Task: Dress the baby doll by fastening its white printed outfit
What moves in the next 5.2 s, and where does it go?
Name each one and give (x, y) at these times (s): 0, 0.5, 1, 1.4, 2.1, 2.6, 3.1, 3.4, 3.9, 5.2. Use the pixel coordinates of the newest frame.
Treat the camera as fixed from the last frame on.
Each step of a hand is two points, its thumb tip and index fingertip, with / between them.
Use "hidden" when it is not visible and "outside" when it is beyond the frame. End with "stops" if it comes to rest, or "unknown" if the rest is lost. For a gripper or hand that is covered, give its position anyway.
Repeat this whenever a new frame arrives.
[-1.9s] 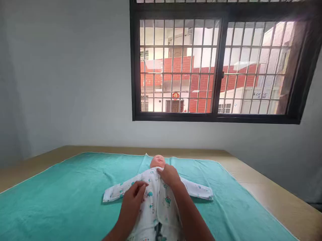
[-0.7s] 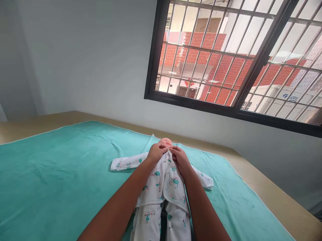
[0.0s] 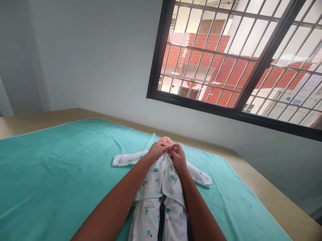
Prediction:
left hand: (171, 146)/(169, 151) (169, 150)/(169, 149) (167, 151)/(168, 146) (167, 151)/(169, 149) (169, 149)/(169, 150) (167, 148)/(167, 147) (164, 149)/(168, 149) (164, 150)/(168, 150) (166, 148)/(167, 150) (171, 156)/(170, 155)
right hand: (171, 150)/(172, 149) (173, 151)/(172, 148) (171, 152)/(167, 148) (169, 152)/(167, 150) (170, 151)/(169, 150) (170, 152)/(169, 150) (171, 152)/(169, 150) (172, 152)/(170, 150) (171, 148)/(172, 151) (172, 158)/(172, 164)

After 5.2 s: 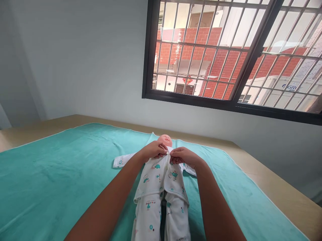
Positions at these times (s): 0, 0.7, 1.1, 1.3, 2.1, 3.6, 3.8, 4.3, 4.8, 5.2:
left hand: (169, 153)/(168, 151) (170, 154)/(169, 152) (167, 155)/(168, 151) (166, 156)/(168, 152) (167, 154)/(167, 153) (166, 169)/(166, 170) (165, 169)/(167, 170) stops
right hand: (170, 154)/(171, 160) (170, 158)/(170, 159) (169, 155)/(171, 160) (168, 156)/(170, 160) (168, 156)/(170, 160) (166, 174)/(170, 174) (169, 173)/(168, 173) stops

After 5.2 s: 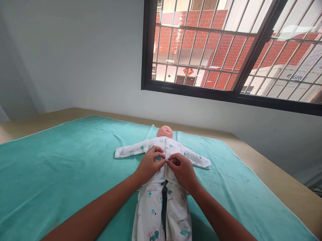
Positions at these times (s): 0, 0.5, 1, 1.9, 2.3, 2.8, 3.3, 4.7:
left hand: (165, 160)/(167, 160) (164, 160)/(167, 161) (164, 160)/(166, 160) (164, 158)/(168, 157) (160, 158)/(167, 161) (154, 154)/(161, 157) (125, 145)/(120, 148) (153, 183)/(154, 183)
right hand: (170, 161)/(170, 162) (170, 161)/(169, 163) (169, 161)/(169, 164) (170, 160)/(169, 165) (169, 160)/(169, 161) (184, 152)/(181, 155) (207, 157)/(208, 160) (179, 182)/(179, 189)

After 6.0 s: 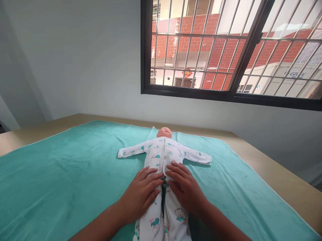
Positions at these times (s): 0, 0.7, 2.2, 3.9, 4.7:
left hand: (157, 190)/(166, 184) outside/(159, 240) (141, 233)/(139, 215) outside outside
right hand: (171, 181)/(165, 174) outside/(167, 237) (166, 225)/(163, 225) outside/(176, 236) (182, 237)/(181, 239)

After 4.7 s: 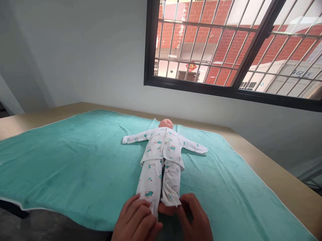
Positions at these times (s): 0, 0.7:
left hand: (156, 220)/(157, 220) (161, 207)/(174, 195)
right hand: (178, 204)/(177, 206) (179, 210)/(179, 213)

